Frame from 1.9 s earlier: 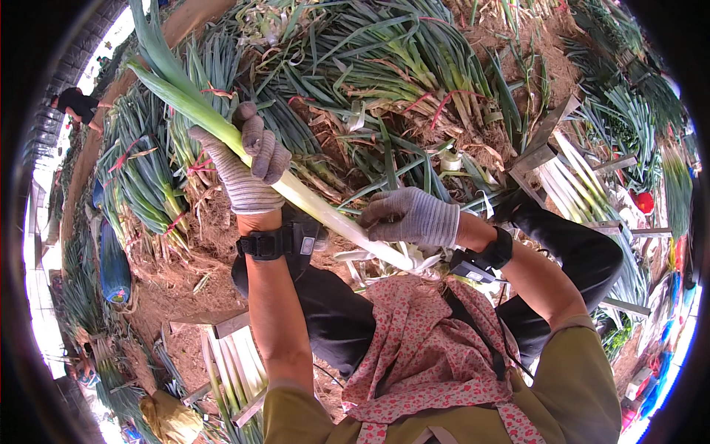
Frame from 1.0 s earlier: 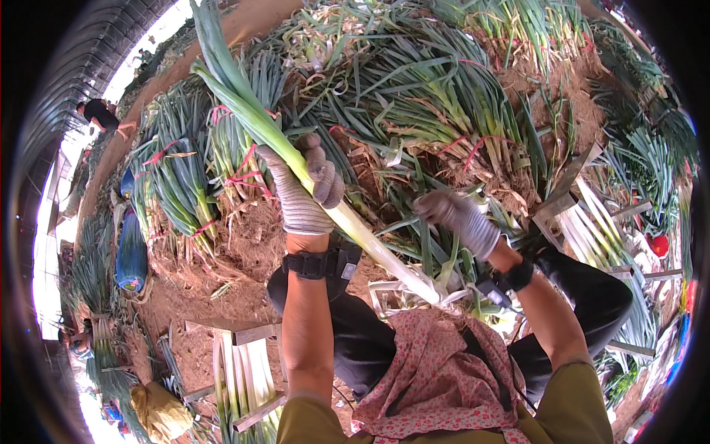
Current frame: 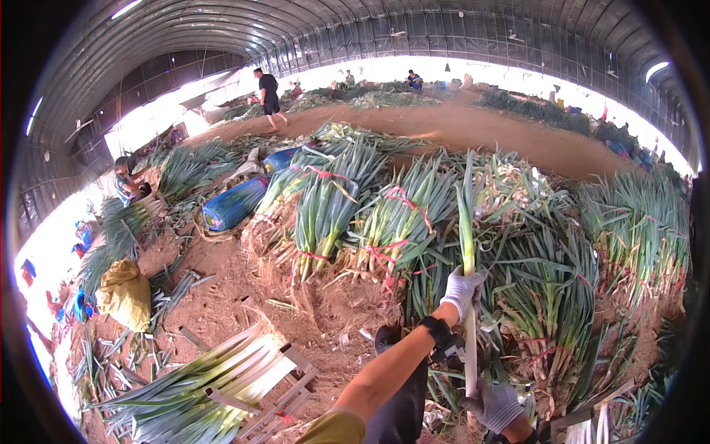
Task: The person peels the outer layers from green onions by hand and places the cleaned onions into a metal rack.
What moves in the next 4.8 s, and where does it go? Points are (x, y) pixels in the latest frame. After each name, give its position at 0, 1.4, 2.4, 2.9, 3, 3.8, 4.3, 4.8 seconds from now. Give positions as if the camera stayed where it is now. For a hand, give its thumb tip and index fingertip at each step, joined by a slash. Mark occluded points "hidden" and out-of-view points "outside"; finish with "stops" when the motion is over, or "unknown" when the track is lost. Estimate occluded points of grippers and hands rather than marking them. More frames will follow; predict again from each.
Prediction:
long green onion with white stalk: (469, 291) (439, 280) (464, 311) (463, 311) (464, 313) (445, 306) (549, 399) hidden
outer onion leaf with sheath: hidden (480, 426) (511, 423) stops
left hand: (485, 270)/(477, 273) (445, 239)/(444, 249) (475, 259)/(485, 270) (458, 249)/(472, 258) (459, 247)/(472, 258) (441, 248)/(464, 256) (563, 381)/(568, 372) (560, 356)/(563, 346)
right hand: (464, 401)/(478, 393) outside (500, 363)/(495, 360) (467, 418)/(475, 416) (468, 428)/(478, 426) (497, 419)/(511, 402) (571, 390)/(573, 371) unknown

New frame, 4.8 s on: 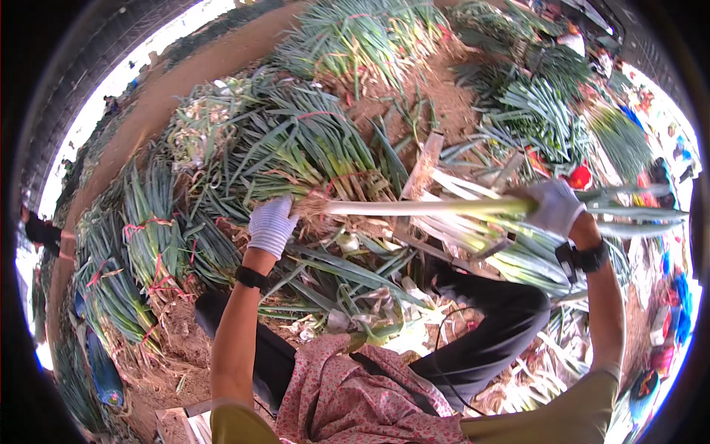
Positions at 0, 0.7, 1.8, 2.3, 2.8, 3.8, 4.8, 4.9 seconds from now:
long green onion with white stalk: (483, 208) (605, 169) (523, 267) (562, 177) (515, 200) (499, 216) (503, 203) (499, 210)
left hand: (295, 210)/(290, 200) (338, 182)/(333, 178) (334, 226)/(327, 215) (244, 230)/(232, 210) (433, 259)/(435, 248) (502, 242)/(508, 232) (505, 234)/(510, 223) (501, 235)/(506, 224)
right hand: (525, 207)/(510, 192) (663, 199)/(649, 163) (570, 272)/(557, 255) (590, 196)/(584, 180) (532, 211)/(533, 202) (518, 236)/(519, 225) (521, 218)/(523, 207) (518, 225)/(517, 215)

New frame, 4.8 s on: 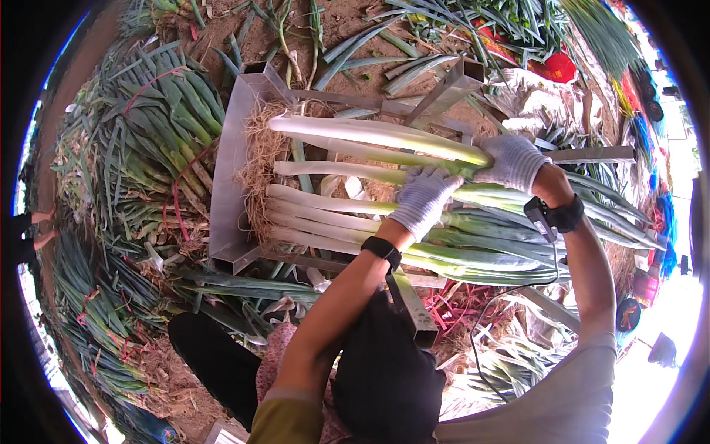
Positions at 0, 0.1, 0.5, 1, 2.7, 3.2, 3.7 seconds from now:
long green onion with white stalk: (442, 149) (436, 158) (441, 159) (438, 160) (440, 169) (423, 172) (424, 158)
peeled green onion: (390, 175) (390, 175) (390, 175) (390, 175) (383, 195) stops
left hand: (448, 200)/(458, 181) (442, 198)/(451, 181) (426, 224)/(428, 207) (438, 231)/(445, 212) (439, 223)/(440, 195) (442, 222)/(443, 192) (442, 224)/(444, 198)
right hand: (478, 179)/(482, 153) (471, 190)/(471, 164) (475, 187)/(470, 165) (472, 195)/(470, 169) (479, 199)/(481, 174) (457, 193)/(459, 170) (452, 176)/(456, 155)

